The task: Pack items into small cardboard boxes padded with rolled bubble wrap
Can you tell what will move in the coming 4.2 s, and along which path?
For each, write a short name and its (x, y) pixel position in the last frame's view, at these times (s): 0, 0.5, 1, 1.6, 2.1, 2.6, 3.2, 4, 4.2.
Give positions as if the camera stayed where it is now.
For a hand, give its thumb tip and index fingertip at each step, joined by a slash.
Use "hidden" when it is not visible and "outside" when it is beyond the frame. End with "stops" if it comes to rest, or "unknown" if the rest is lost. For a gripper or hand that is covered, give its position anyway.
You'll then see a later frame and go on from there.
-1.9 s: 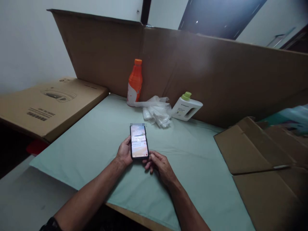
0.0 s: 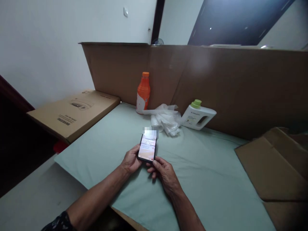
black smartphone: (148, 146) (119, 116) (122, 114) (125, 112) (132, 120) (139, 120) (136, 122) stops
small cardboard box with white and red pouch: (290, 217) (290, 217) (290, 217) (290, 217) (290, 217) (290, 217) (290, 217) outside outside
left hand: (143, 145)/(147, 144) (116, 107)/(118, 109) unknown
right hand: (152, 160)/(149, 159) (154, 160)/(150, 161) (156, 160)/(151, 162) (155, 161)/(150, 163) (154, 161)/(150, 162) (155, 161)/(150, 162) (150, 165)/(146, 165) unknown

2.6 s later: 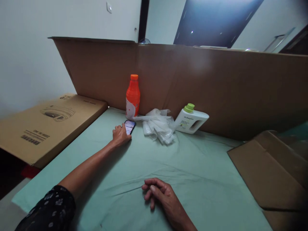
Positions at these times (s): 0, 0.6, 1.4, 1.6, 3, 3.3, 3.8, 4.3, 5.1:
small cardboard box with white and red pouch: (289, 221) (289, 221) outside outside (168, 168) (168, 175) (167, 169) (168, 172) (160, 165)
long bubble wrap strip: hidden hidden hidden hidden hidden hidden (159, 113) (159, 113) (282, 190)
left hand: (129, 135)/(125, 126) (131, 186)/(135, 171) (114, 195)/(117, 176) (115, 206)/(118, 179) (132, 181)/(134, 174) (131, 181)/(134, 170) (131, 181)/(135, 174) (131, 180)/(136, 169) (128, 180)/(127, 161)
right hand: (150, 184)/(144, 183) (144, 191)/(140, 188) unknown

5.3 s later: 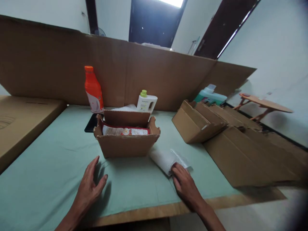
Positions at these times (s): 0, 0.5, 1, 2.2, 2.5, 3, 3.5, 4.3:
small cardboard box with white and red pouch: (126, 137) (128, 135) (130, 122) stops
long bubble wrap strip: (169, 160) (157, 171) (157, 171) (140, 169) (134, 174) (134, 174) (134, 174) (137, 188)
folded bubble wrap square: hidden (136, 175) (136, 175) (133, 184) (134, 184) (121, 179) (79, 167) (74, 167)
left hand: (103, 172)/(98, 156) (115, 150)/(112, 139) (114, 141)/(110, 128) (118, 195)/(124, 188) (119, 192)/(125, 184) (116, 185)/(112, 166) (66, 166)/(66, 161) (110, 219)/(126, 211)
right hand: (179, 173)/(173, 169) (145, 148)/(146, 139) (150, 135)/(149, 129) (152, 151)/(151, 144) (146, 158)/(144, 154) (136, 172)/(133, 174) (156, 162)/(153, 160) (142, 166)/(138, 160)

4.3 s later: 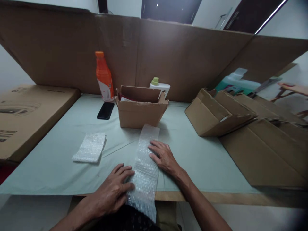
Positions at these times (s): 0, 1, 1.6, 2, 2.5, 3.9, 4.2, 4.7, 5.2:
long bubble wrap strip: (145, 170) (144, 177) (139, 174) (140, 171) (141, 190) (137, 160) (137, 157) (137, 157) (139, 155)
left hand: (120, 193)/(135, 189) (127, 217)/(139, 217) (143, 148)/(146, 142) (142, 149)/(145, 143) (140, 159)/(146, 149) (131, 178)/(138, 170) (131, 168)/(135, 158) (129, 166)/(133, 160) (127, 162)/(122, 150)
right hand: (151, 153)/(147, 147) (149, 157)/(145, 152) (142, 174)/(138, 161) (150, 230)/(145, 215) (146, 225)/(141, 229) (147, 175)/(143, 171) (148, 178)/(144, 171) (146, 164)/(143, 158) (144, 163)/(140, 157)

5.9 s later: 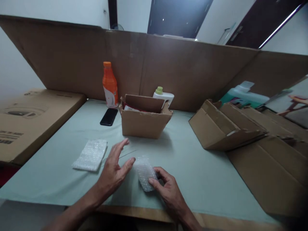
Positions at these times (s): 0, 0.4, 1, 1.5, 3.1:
small cardboard box with white and red pouch: (144, 118) (146, 118) (145, 117) (146, 118) (151, 141)
long bubble wrap strip: (146, 173) (167, 154) (143, 120) (148, 115) (148, 115)
left hand: (132, 156)/(129, 139) (129, 122)/(135, 121) (130, 122)/(135, 122) (126, 124)/(119, 112) unknown
right hand: (149, 178)/(148, 176) (177, 158)/(173, 155) (148, 119)/(145, 121) (170, 123)/(171, 118) (163, 153)/(164, 149)

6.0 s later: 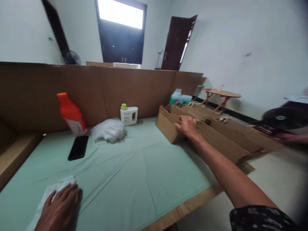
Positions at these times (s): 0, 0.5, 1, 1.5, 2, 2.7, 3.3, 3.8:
small cardboard box with red packets: (173, 124) (148, 157) (141, 172) (134, 146) (133, 144) stops
long bubble wrap strip: hidden hidden hidden hidden hidden (94, 139) (98, 222) (96, 229)
left hand: (72, 203)/(80, 193) (108, 194)/(99, 173) (120, 197)/(112, 178) (115, 170)/(113, 157) (85, 189)/(88, 179) (88, 127)/(91, 129) (88, 221)/(88, 206) (118, 169)/(109, 150)
right hand: (175, 124)/(175, 119) (176, 162)/(171, 158) (157, 176)/(154, 168) (146, 159)/(148, 154) (151, 165)/(151, 161) (153, 164)/(151, 161) (147, 174)/(145, 170) (142, 155)/(145, 151)

